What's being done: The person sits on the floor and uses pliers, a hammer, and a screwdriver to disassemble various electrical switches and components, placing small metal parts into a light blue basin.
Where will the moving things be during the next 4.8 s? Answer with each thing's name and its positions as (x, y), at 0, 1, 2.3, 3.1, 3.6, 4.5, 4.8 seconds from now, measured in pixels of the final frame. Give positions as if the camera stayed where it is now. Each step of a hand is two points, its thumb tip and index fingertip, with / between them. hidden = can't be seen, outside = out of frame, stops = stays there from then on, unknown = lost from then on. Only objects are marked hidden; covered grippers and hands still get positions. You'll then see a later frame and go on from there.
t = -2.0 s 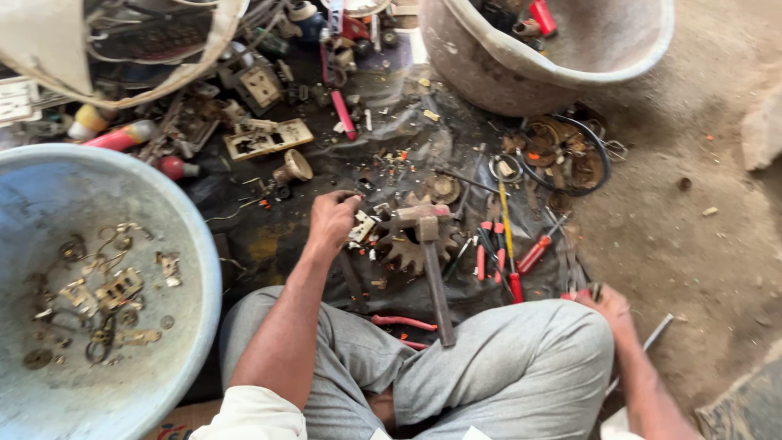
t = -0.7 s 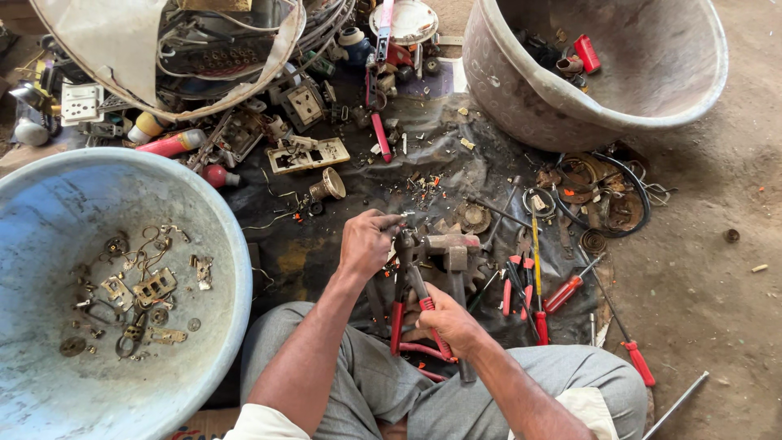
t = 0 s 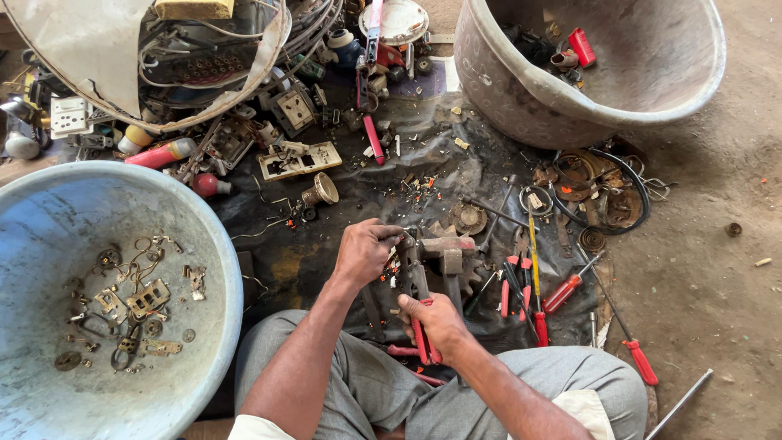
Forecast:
red-handled cutting pincers: (418, 299) (410, 308) (404, 308) (426, 296) (425, 291) (413, 296) (414, 297)
small white switch piece: hidden hidden hidden (395, 217) (392, 218) (416, 230) (415, 233)
left hand: (397, 239)/(400, 228) (367, 217)/(373, 215) (397, 240)/(404, 242) (374, 244)/(369, 239) (383, 212)/(379, 218) (389, 238)/(396, 231) (386, 238)/(395, 233)
right hand: (399, 299)/(406, 316) (398, 318)/(406, 318) (405, 308)/(392, 304) (419, 284)/(408, 281) (423, 280)/(413, 277) (405, 300)/(395, 294) (408, 302)/(400, 298)

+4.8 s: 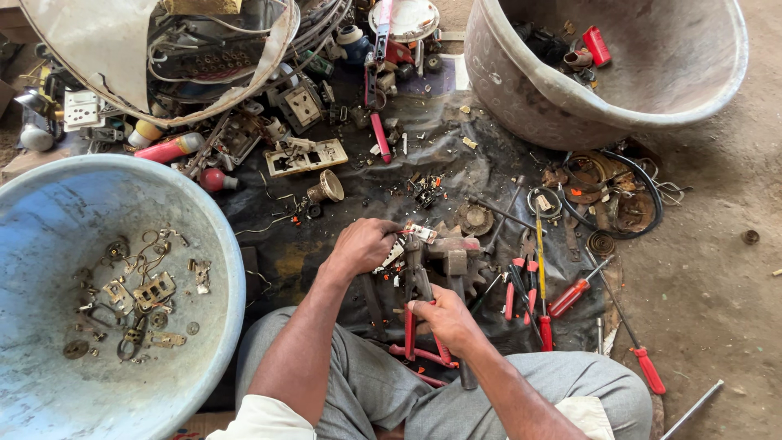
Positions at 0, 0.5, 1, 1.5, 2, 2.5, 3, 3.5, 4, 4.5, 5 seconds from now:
red-handled cutting pincers: (418, 297) (421, 296) (421, 296) (406, 305) (404, 305) (411, 304) (409, 307) (410, 309) (431, 297) (404, 348) (407, 352)
small white switch piece: (420, 232) (420, 232) (417, 230) (391, 227) (393, 228) (396, 231) (383, 223) stops
short red wire: hidden hidden hidden (386, 206) (392, 210) (399, 215) (352, 193) (356, 194) (361, 213) (366, 233) (418, 267)
left hand: (390, 236)/(401, 231) (382, 251)/(402, 237) (376, 229)/(386, 220) (388, 217)/(393, 213) (394, 223)/(400, 218) (399, 227)/(400, 219) (360, 202)/(367, 198) (358, 200)/(364, 200) (363, 201)/(370, 217) (342, 197)/(376, 215) (413, 239)/(440, 262)
right hand: (411, 301)/(403, 297) (412, 301)/(410, 297) (405, 290)/(412, 308) (396, 309)/(398, 318) (400, 306)/(393, 313) (397, 304)/(395, 304) (395, 303)/(401, 314) (395, 312)/(398, 310) (417, 296)/(417, 288) (396, 331)/(401, 313) (422, 279)/(418, 267)

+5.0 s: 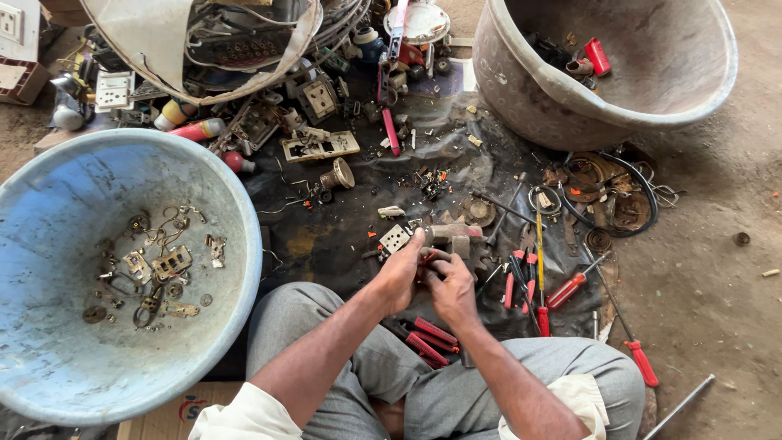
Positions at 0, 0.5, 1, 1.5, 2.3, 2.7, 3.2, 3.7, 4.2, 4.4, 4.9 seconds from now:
short red wire: (422, 259) (557, 298) hidden hidden hidden hidden hidden hidden hidden hidden hidden
small metal contact piece: hidden hidden hidden (400, 232) (429, 239) (434, 241) (431, 240) (435, 241) hidden hidden hidden
left hand: (417, 232)/(443, 255) (364, 203)/(357, 204) (382, 248)/(383, 247) (400, 231)/(400, 231) (427, 237)/(418, 247) (430, 240)/(427, 238) (430, 241)/(426, 240) (428, 242)/(434, 238) (378, 214)/(380, 209) (391, 259)/(395, 258) (399, 261)/(396, 268)
right hand: (425, 270)/(422, 259) (573, 282)/(579, 278) (710, 381)/(733, 379) (431, 250)/(428, 237) (435, 251)/(429, 246) (440, 245)/(433, 242) (438, 249)/(434, 243) (442, 242)/(433, 247) (422, 320)/(424, 315) (424, 321)/(423, 320) (525, 254)/(531, 249)

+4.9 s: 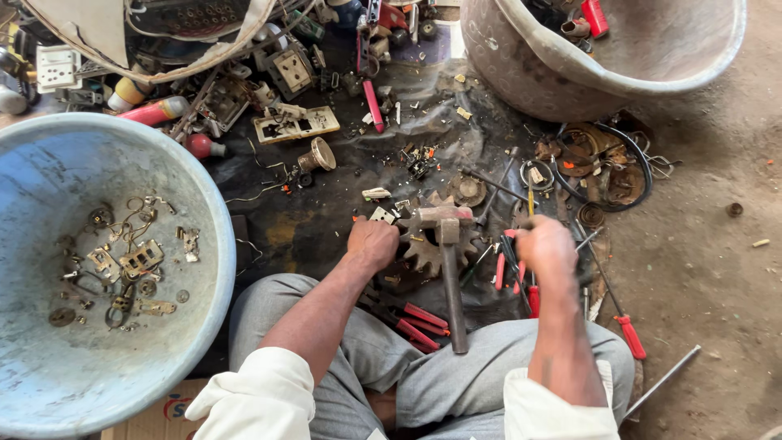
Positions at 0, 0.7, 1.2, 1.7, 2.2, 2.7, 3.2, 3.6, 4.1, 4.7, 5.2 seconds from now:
red and black combination pliers: (512, 246) (524, 243) (447, 237) (413, 261) (417, 257) (410, 268) (408, 272) (414, 264) (416, 260) (413, 265) (413, 271)
small metal terminal clip: hidden (384, 199) (380, 190) (392, 197) (385, 198) (391, 209) (388, 216) (392, 205) (391, 201) (389, 205) (391, 214)
left hand: (388, 242)/(385, 248) (378, 192)/(381, 187) (374, 175)/(384, 182) (384, 180)/(386, 192) (381, 177)/(375, 189) (393, 201)/(384, 208) (394, 210)/(384, 211) (388, 197)/(389, 203) (391, 190)/(387, 210) (394, 199)/(386, 206) (393, 210)/(385, 209)
right hand: (516, 231)/(522, 225) (517, 219)/(520, 240) (453, 281)/(448, 253) (424, 297)/(407, 282) (426, 294)/(410, 280) (424, 302)/(408, 300) (423, 308)/(409, 302) (424, 298)/(418, 291) (426, 294)/(425, 289) (431, 301)/(404, 285) (432, 307)/(415, 295)

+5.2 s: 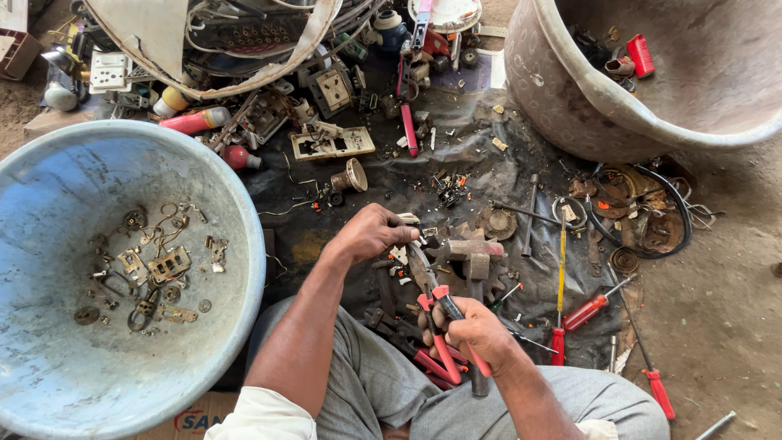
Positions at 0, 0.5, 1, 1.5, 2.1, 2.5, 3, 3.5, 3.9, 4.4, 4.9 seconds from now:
red and black combination pliers: (436, 302) (442, 294) (438, 297) (454, 307) (443, 296) (448, 288) (449, 287) (446, 291) stops
left hand: (419, 234)/(410, 231) (420, 215)/(423, 219) (420, 227)/(412, 231) (425, 232)/(410, 240) (424, 224)/(406, 238) (421, 213)/(412, 239) (419, 223)/(427, 224) (421, 225)/(423, 226) (423, 226)/(422, 229) (421, 222)/(425, 226) (418, 222)/(426, 218)
right hand: (451, 338)/(435, 324) (457, 334)/(448, 317) (444, 334)/(439, 323) (480, 345)/(472, 332) (452, 331)/(456, 325) (452, 317)/(447, 288) (454, 314)/(449, 286) (451, 324)/(452, 318) (454, 321)/(451, 309) (449, 331)/(444, 324) (461, 335)/(454, 320)

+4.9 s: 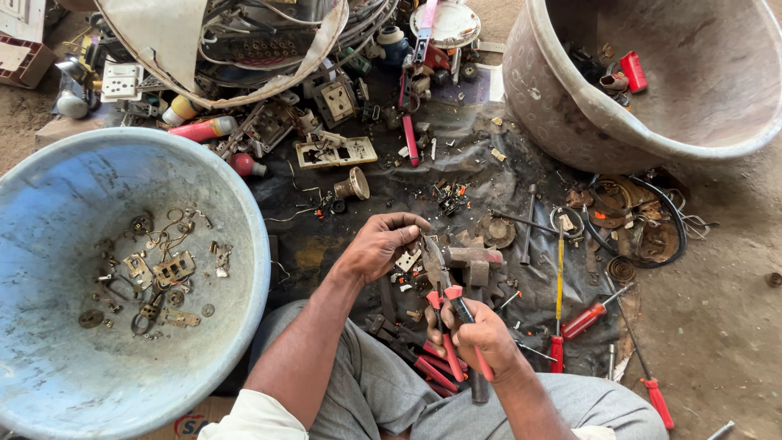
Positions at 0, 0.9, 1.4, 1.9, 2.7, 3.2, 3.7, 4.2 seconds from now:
red and black combination pliers: (447, 301) (446, 298) (452, 295) (399, 332) (411, 342) stops
hammer: (475, 292) (475, 292) (475, 292) (475, 292) (478, 288) (482, 281) (467, 280) (529, 284)
left hand: (419, 230)/(427, 226) (410, 228)/(420, 219) (363, 256)/(358, 251) (374, 257)/(370, 250) (433, 260)/(435, 253) (418, 250)/(421, 238) (399, 223)/(395, 210) (395, 220)/(390, 211)
right hand: (461, 341)/(454, 327) (452, 336)/(442, 325) (451, 320)/(445, 307) (409, 369)/(412, 349) (464, 300)/(466, 302) (481, 306)/(497, 275) (471, 312)/(485, 279) (501, 312)/(528, 283)

